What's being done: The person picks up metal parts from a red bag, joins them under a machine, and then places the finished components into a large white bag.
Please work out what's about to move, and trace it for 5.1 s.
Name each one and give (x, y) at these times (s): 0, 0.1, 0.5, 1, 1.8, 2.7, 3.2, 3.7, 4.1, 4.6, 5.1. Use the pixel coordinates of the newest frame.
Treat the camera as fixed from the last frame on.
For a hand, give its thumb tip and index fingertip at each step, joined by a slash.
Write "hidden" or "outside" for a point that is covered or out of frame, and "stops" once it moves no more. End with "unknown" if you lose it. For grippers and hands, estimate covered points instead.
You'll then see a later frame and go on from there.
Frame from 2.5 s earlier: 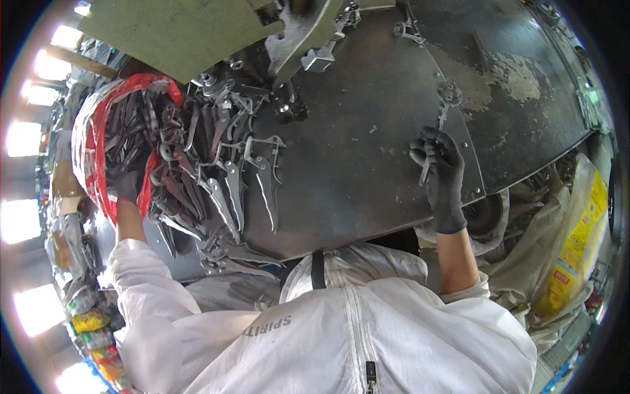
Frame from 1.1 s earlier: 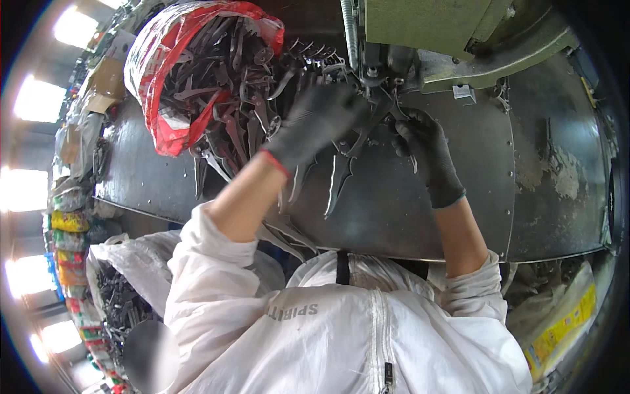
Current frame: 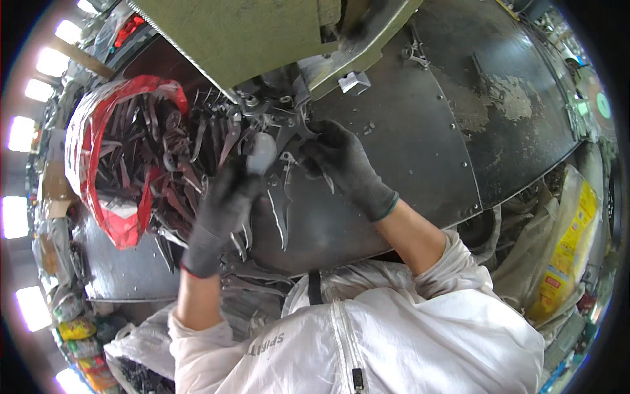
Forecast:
curved metal lever: (259, 163) (298, 157) (275, 171) (278, 166) (299, 130) (308, 154) (273, 152) hidden hidden hidden hidden
metal handle with bracket: hidden hidden hidden (396, 51) (319, 123) (331, 146) (311, 153) hidden hidden hidden hidden
curved metal lever: hidden hidden hidden hidden hidden hidden hidden (337, 161) (273, 150) (273, 157) (287, 137)
metal handle with bracket: (415, 50) (415, 50) (415, 50) hidden hidden hidden hidden hidden (406, 48) (461, 17) (319, 125)
left hand: (257, 173)/(257, 170) (297, 168)/(300, 165) (277, 180)/(277, 167) (281, 164)/(284, 161) (288, 138)/(285, 132) (145, 185)/(139, 182) (133, 179)/(139, 179) (320, 173)/(322, 159) (271, 158)/(267, 151) (276, 146)/(281, 148) (283, 137)/(282, 129)
right hand: (310, 146)/(307, 129) (312, 126)/(314, 103) (363, 55)/(361, 41) (408, 65)/(403, 47) (309, 131)/(301, 121) (318, 135)/(313, 131) (304, 136)/(299, 128) (337, 58)/(335, 55) (423, 90)/(417, 68) (454, 46)/(452, 28) (322, 122)/(315, 118)

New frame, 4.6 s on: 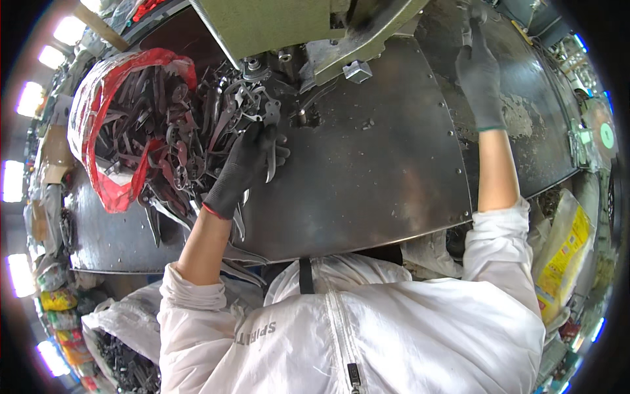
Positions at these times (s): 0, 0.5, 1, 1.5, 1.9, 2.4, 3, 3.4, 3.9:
curved metal lever: (272, 136) (289, 119) (294, 130) (284, 134) (304, 137) hidden hidden hidden hidden
metal handle with bracket: (470, 25) (320, 109) (333, 128) (325, 131) (332, 132) hidden hidden hidden hidden
metal handle with bracket: (490, 95) (490, 95) (490, 95) (490, 95) (490, 95) (514, 89) (444, 68) (329, 105) (313, 105)
left hand: (276, 124)/(281, 129) (285, 118)/(284, 111) (242, 98)/(238, 95) (131, 149)/(132, 152) (153, 120)/(147, 103) (279, 139)/(276, 136) (271, 118)/(277, 125) (283, 119)/(282, 115) (279, 119)/(279, 114)
right hand: (460, 51)/(460, 34) (323, 106)/(317, 103) (324, 118)/(322, 111) (316, 117)/(314, 110) (322, 122)/(320, 121) (489, 71)/(488, 67) (451, 80)/(447, 68) (325, 103)/(318, 93) (309, 111)/(307, 100)

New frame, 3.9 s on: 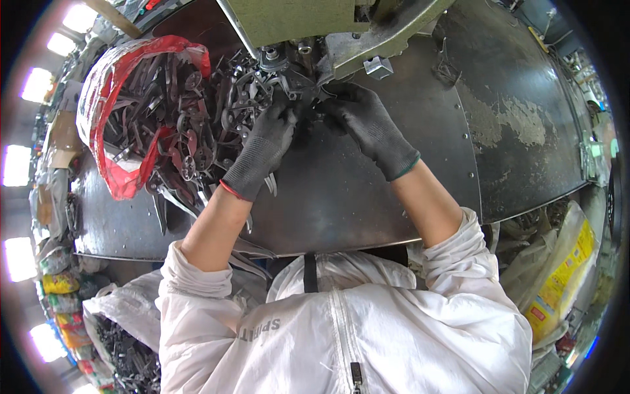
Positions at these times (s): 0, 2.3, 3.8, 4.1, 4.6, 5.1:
metal handle with bracket: (445, 68) (410, 73) (345, 110) (346, 132) (342, 134) hidden
curved metal lever: hidden (362, 115) (311, 115) (309, 131) (323, 134) (272, 115)
left hand: (291, 112)/(291, 107) (369, 129)/(368, 102) (305, 113)/(313, 115) (250, 138)/(251, 124) (185, 254)/(168, 244) (257, 272)/(228, 258)
right hand: (323, 106)/(321, 95) (418, 90)/(418, 79) (331, 111)/(330, 105) (332, 113)/(330, 107) (334, 121)/(330, 118) (272, 114)/(265, 107)

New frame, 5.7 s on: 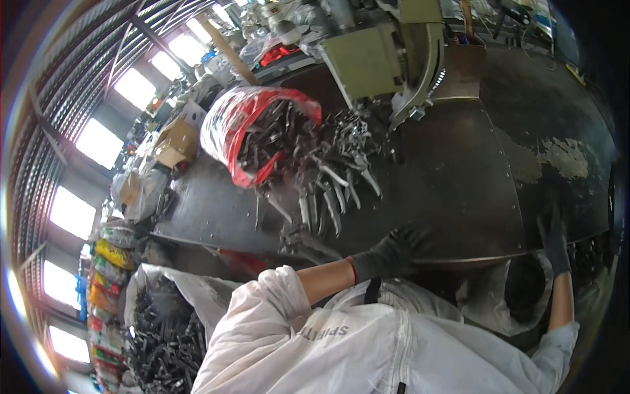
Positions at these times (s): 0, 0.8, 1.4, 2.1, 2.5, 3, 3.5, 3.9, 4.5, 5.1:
handful of small metal scraps: hidden hidden hidden hidden (412, 209) (398, 245) (386, 273) (366, 304) (353, 289) (346, 281)
left hand: (419, 267)/(431, 243) (430, 258)/(438, 226) (407, 213)/(399, 189) (393, 223)/(391, 205) (368, 255)/(352, 247) (343, 262)/(349, 247) (345, 275)/(347, 263) (335, 301)/(341, 290) (330, 288)/(333, 290) (345, 279)/(339, 280)
right hand: (510, 210)/(523, 180) (532, 217)/(550, 186) (415, 186)/(411, 152) (423, 235)/(401, 200) (439, 233)/(447, 189) (374, 252)/(356, 219) (351, 244)/(344, 222) (354, 234)/(354, 214) (387, 233)/(378, 213) (374, 238)/(365, 226)

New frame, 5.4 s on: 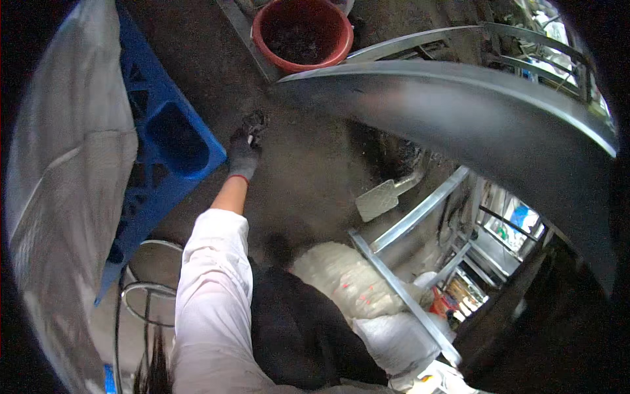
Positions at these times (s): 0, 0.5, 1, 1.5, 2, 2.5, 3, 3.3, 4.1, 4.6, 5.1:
handful of small metal scraps: (254, 128) (290, 272) hidden hidden hidden hidden hidden hidden hidden hidden hidden
left hand: (260, 143)/(254, 130) (297, 318)/(298, 307) unknown
right hand: (502, 281)/(529, 256) (539, 393)/(569, 371) (544, 378)/(566, 360) (573, 360)/(577, 333) unknown

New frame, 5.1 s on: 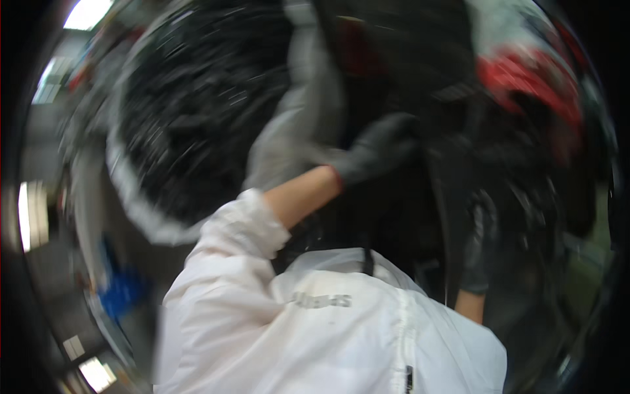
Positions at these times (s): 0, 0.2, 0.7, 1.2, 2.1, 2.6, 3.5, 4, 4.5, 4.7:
bunch of dark metal handles: (517, 143) (517, 143) (525, 157) (527, 156) (507, 184) (500, 174) (306, 83) (301, 51) (177, 98) (114, 129)
left hand: (409, 144)/(415, 122) (452, 125)/(447, 111) (492, 115)/(492, 115) (506, 136)/(507, 133) (493, 184)/(493, 189) (509, 187)/(512, 180) (273, 113)/(279, 99) (260, 83)/(267, 82) (155, 143)/(157, 134) (112, 158)/(120, 150)
right hand: (482, 210)/(484, 196) (508, 252)/(512, 243) (544, 208)/(544, 203) (553, 187)/(552, 181) (488, 179)/(482, 167) (391, 149)/(376, 140) (272, 144)/(265, 136) (294, 118)/(285, 109) (223, 86)/(216, 75) (125, 117)/(119, 113)

